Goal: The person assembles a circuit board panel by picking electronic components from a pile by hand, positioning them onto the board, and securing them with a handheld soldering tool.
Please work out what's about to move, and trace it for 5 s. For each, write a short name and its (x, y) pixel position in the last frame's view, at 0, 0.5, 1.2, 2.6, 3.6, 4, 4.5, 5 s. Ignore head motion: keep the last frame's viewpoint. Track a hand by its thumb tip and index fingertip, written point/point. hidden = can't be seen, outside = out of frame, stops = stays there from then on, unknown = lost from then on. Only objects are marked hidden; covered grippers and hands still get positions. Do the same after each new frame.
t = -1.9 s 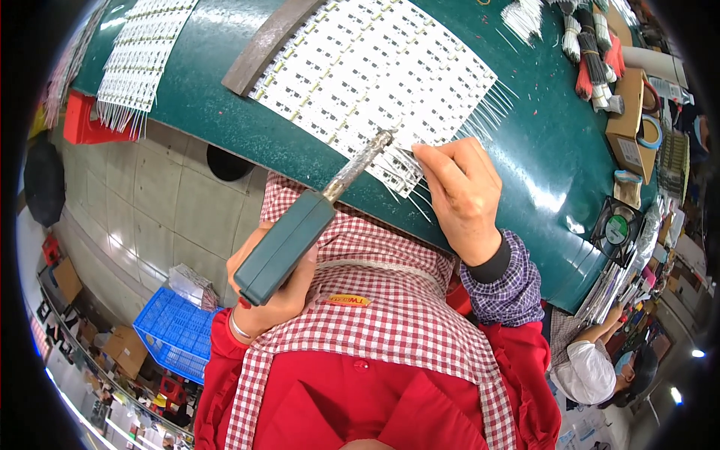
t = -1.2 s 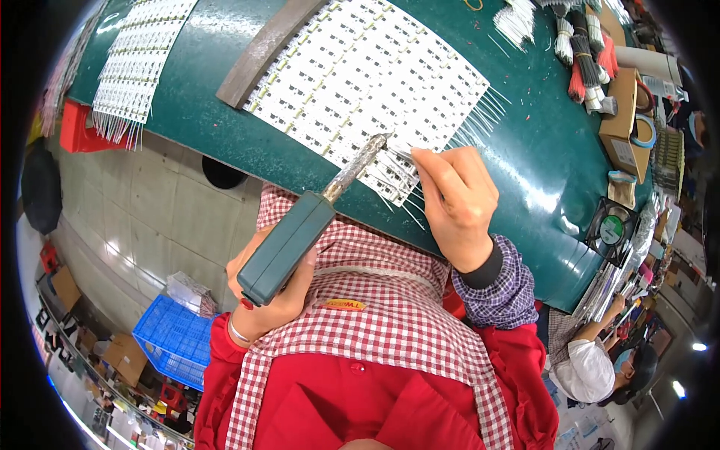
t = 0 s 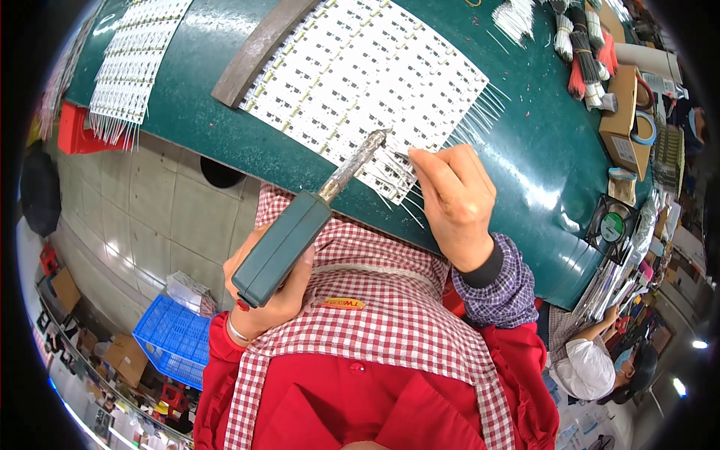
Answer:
dark green soldering gun: (296, 234) (301, 228) (312, 221) (314, 214) (299, 222) (309, 220) (297, 225) (299, 214)
small bunch of short white wires: (406, 155) (411, 146) (408, 146) (411, 140) (413, 134) (411, 139) (414, 137) (434, 133)
left hand: (305, 257)/(298, 237) (308, 252)/(303, 234) (311, 248)/(308, 234) (311, 242)/(309, 228) (308, 250)/(301, 227) (313, 247)/(308, 229) (311, 248)/(304, 228) (312, 241)/(304, 216)
right hand: (421, 168)/(418, 156) (427, 159)/(423, 146) (425, 159)/(419, 146) (424, 152)/(422, 142) (430, 149)/(427, 136) (425, 149)/(423, 138) (430, 150)/(426, 138) (450, 151)/(448, 135)

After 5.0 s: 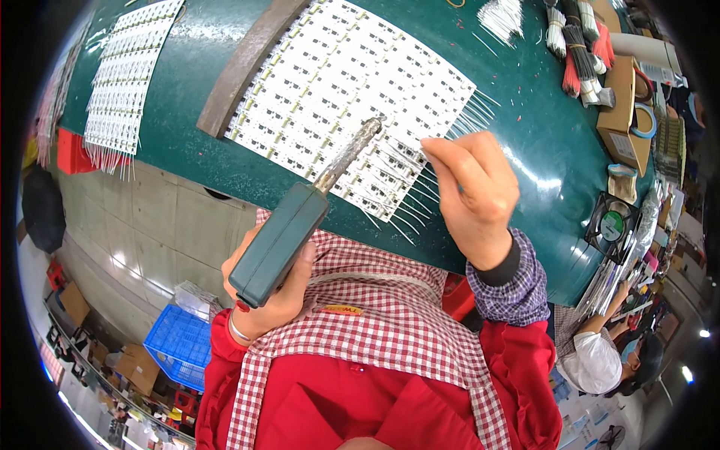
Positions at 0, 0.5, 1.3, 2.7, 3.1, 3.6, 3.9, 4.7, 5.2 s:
dark green soldering gun: (292, 227) (311, 219) (287, 222) (300, 221) (301, 210) (312, 206) (314, 204) (295, 224) (313, 206)
small bunch of short white wires: (420, 142) (404, 139) (413, 148) (415, 134) (421, 127) (408, 131) (409, 131) (411, 138) (415, 126)
left hand: (306, 252)/(297, 229) (315, 247)/(311, 230) (304, 247)/(294, 223) (314, 248)/(307, 232) (314, 239)/(306, 221) (318, 236)/(313, 221) (319, 235)/(315, 220) (310, 246)/(302, 224) (319, 237)/(315, 218)
right hand: (438, 159)/(433, 144) (423, 154)/(415, 140) (430, 155)/(425, 143) (428, 145)/(425, 135) (433, 141)/(434, 129) (421, 143)/(421, 134) (422, 144)/(421, 133) (428, 150)/(424, 140) (429, 141)/(427, 131)

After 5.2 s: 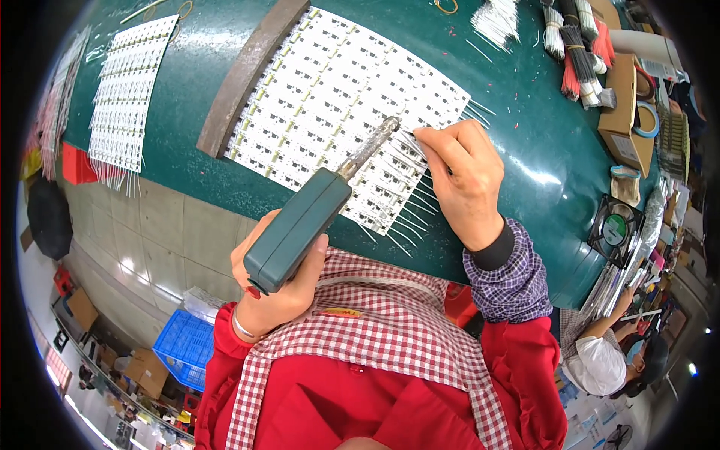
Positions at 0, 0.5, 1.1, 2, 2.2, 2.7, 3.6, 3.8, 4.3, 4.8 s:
dark green soldering gun: (312, 214) (306, 222) (277, 225) (315, 211) (313, 213) (322, 212) (306, 209) (316, 207) (314, 213) (324, 210)
left hand: (318, 244)/(314, 225) (314, 251)/(311, 237) (305, 250)/(295, 227) (320, 241)/(318, 228) (320, 244)/(316, 228) (320, 240)/(318, 228) (318, 238)/(312, 222) (324, 237)/(319, 222) (324, 242)/(320, 229) (327, 239)/(325, 229)

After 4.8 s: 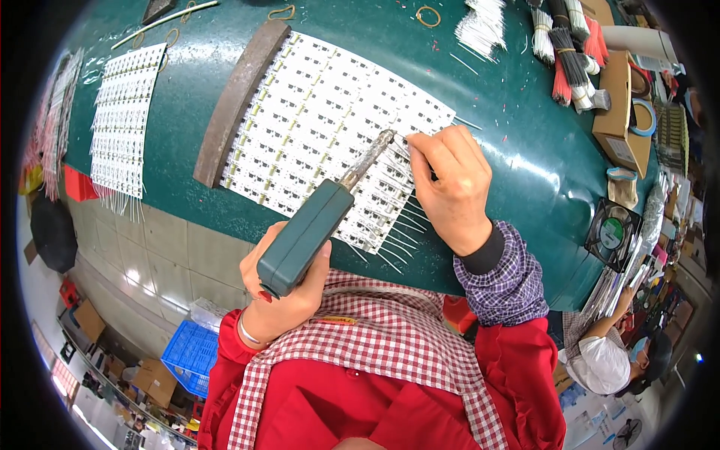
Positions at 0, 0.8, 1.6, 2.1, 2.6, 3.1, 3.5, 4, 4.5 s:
dark green soldering gun: (317, 223) (283, 218) (318, 206) (293, 216) (289, 192) (282, 190) (273, 196) (286, 210) (300, 210)
small bunch of short white wires: (404, 137) (434, 146) (405, 129) hidden hidden hidden hidden hidden hidden
small bunch of short white wires: hidden hidden hidden hidden hidden (464, 46) (417, 107) (395, 129) (393, 130)
left hand: (321, 250)/(318, 241) (304, 249)/(301, 238) (325, 235)/(320, 224) (317, 244)/(306, 221) (316, 225)/(304, 208) (303, 224)/(289, 195) (299, 233)/(282, 201) (303, 245)/(301, 234) (307, 247)/(301, 228)
right hand: (417, 149)/(415, 143) (441, 160)/(442, 151) (417, 140)/(417, 134) (419, 137)/(420, 135) (465, 66)/(475, 49) (472, 55)/(472, 44) (431, 113)/(431, 100) (411, 140)/(407, 129) (410, 143)/(404, 130)

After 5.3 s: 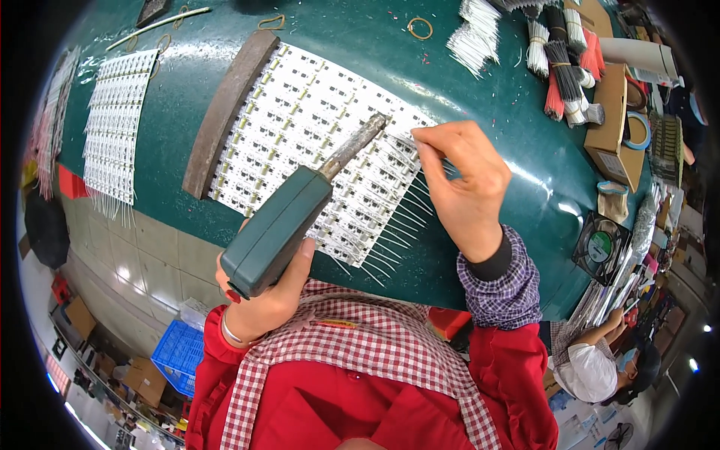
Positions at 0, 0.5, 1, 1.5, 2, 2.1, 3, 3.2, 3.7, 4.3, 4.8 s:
dark green soldering gun: (290, 214) (307, 211) (297, 218) (303, 211) (309, 208) (312, 207) (304, 204) (308, 203) (317, 199) (305, 203) (312, 196)
left hand: (306, 251)/(304, 236) (316, 244)/(312, 228) (312, 249)/(305, 231) (313, 243)/(308, 224) (315, 241)/(310, 223) (316, 240)/(311, 223) (316, 239)/(313, 226) (317, 238)/(313, 224) (321, 233)/(316, 218) (315, 236)/(314, 225) (317, 228)/(313, 209)

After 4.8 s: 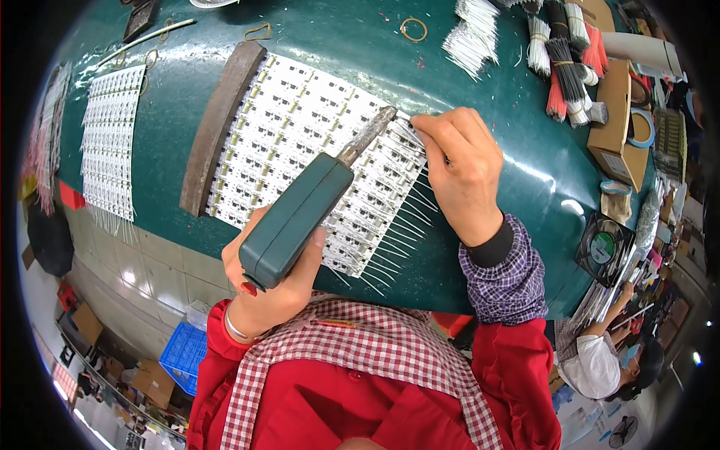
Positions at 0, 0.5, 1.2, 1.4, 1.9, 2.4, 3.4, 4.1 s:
dark green soldering gun: (309, 204) (318, 200) (302, 204) (318, 203) (318, 200) (318, 201) (279, 197) (281, 186)
small bunch of short white wires: (413, 128) (407, 120) (409, 122) (411, 122) (411, 122) (413, 121) (424, 126) (385, 100)
left hand: (315, 236)/(311, 217) (319, 232)/(315, 217) (314, 239)/(313, 226) (320, 234)/(318, 218) (323, 232)/(319, 216) (324, 234)/(318, 217) (305, 231)/(298, 216) (296, 229)/(299, 213)

